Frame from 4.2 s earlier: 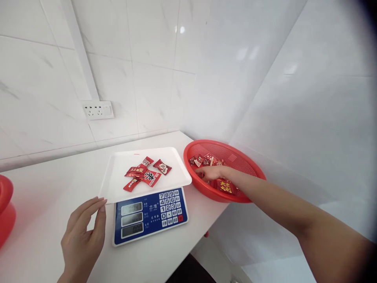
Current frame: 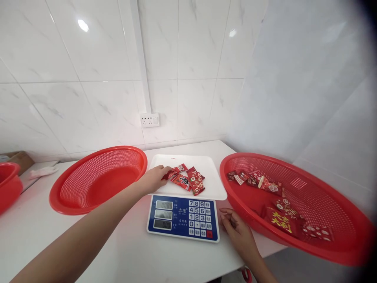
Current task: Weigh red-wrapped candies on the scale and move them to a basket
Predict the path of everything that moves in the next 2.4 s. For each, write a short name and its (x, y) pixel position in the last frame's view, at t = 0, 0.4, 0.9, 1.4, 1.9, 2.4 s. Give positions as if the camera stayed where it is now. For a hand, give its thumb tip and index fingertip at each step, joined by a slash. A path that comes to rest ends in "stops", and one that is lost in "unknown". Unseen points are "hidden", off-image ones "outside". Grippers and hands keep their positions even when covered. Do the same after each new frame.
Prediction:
small red candy: (166, 176) (140, 176) (102, 176) stops
red packet with pale lettering: (173, 173) (130, 161) (128, 182) stops
red packet with black characters: (183, 182) (183, 182) (182, 178) (135, 162) (97, 195) (97, 195)
small red and white candy: (182, 168) (182, 168) (183, 171) (136, 156) (107, 182) (107, 182)
pair of red patterned packets: (196, 181) (196, 181) (196, 181) (196, 181) (197, 181) (183, 174)
left hand: (167, 178)/(173, 170) (140, 162)/(138, 151) (187, 188)/(186, 175) (143, 165)/(139, 154) (201, 184)/(197, 170) (182, 171)/(181, 168)

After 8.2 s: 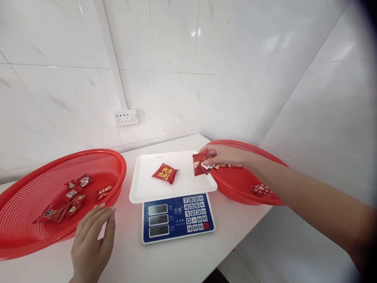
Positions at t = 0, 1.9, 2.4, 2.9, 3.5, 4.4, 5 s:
large red packet with hexagon patterns: (201, 164) (178, 186) stops
red packet with white label: (212, 165) (182, 174) stops
red candy with white spots: (260, 189) hidden hidden hidden (182, 167) stops
red packet with round logo: hidden hidden hidden hidden (190, 159) (187, 153) (177, 168)
right hand: (205, 162)/(201, 155) (217, 184)/(213, 183) unknown

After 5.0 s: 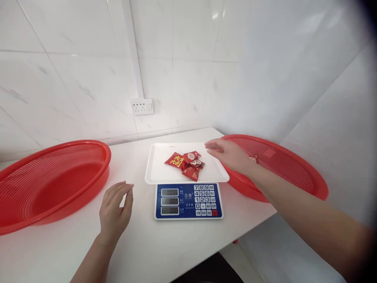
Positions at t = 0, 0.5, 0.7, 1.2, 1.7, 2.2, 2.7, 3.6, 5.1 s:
red packet with round logo: (191, 156) (191, 156) (191, 156) (191, 156) (184, 156) (255, 169) stops
small red and gold candy: hidden hidden hidden hidden hidden (259, 184) (266, 182) (178, 164) hidden
left hand: (130, 192)/(134, 186) (130, 192)/(134, 187) (130, 192)/(134, 186) (160, 190)/(164, 177) (192, 155)/(195, 152) (251, 152)/(248, 152) (257, 191)/(261, 189) (181, 169)/(180, 160) (186, 168)/(186, 162)
right hand: (209, 150)/(205, 147) (227, 195)/(228, 192) (221, 194)/(221, 191) (222, 194)/(219, 191) (226, 197)/(221, 193) (230, 196)/(224, 193) (227, 197)/(222, 196) (226, 199)/(221, 200) (225, 198)/(223, 195)

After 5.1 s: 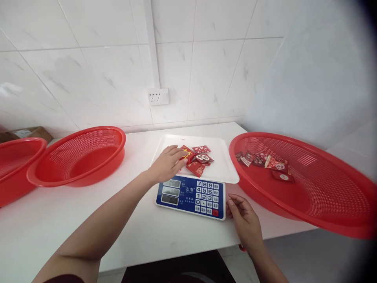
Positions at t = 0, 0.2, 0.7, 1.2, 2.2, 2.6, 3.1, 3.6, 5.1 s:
red packet with yellow characters: (187, 153) (187, 153) (187, 153) (187, 153) (187, 153) (186, 152) (177, 146) (130, 160) (130, 160)
small red and gold candy: hidden hidden (178, 166) (180, 163) (98, 169) stops
left hand: (188, 161)/(191, 156) (204, 169)/(208, 157) (199, 154)/(200, 143) (182, 168)/(174, 163) (147, 153)/(140, 145) (177, 156)/(190, 146) (173, 154)/(180, 138) (170, 147)/(169, 137) (173, 160)/(169, 148)

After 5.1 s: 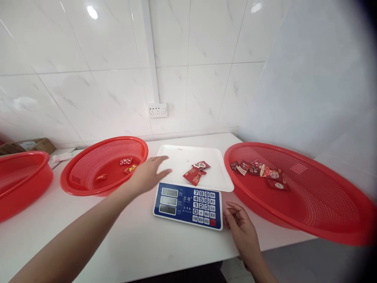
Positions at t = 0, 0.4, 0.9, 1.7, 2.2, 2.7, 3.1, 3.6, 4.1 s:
large red packet with hexagon patterns: (194, 175) (198, 173) (187, 178) (188, 203) (183, 210) (177, 195) (179, 206) (178, 195) (179, 197)
left hand: (171, 169)/(167, 157) (201, 178)/(198, 168) (178, 171)/(184, 158) (193, 206)/(196, 196) (185, 198)/(180, 206) (175, 194)/(174, 187) (167, 195)/(171, 185) (165, 194)/(166, 178) (166, 193)/(164, 175)
right hand: (226, 209)/(226, 204) (227, 210)/(227, 204) (231, 215)/(230, 211) (197, 196)/(197, 204) (188, 198)/(189, 206) (181, 190)/(183, 201) (178, 189)/(184, 203) (184, 181)/(188, 197) (183, 182)/(189, 198)

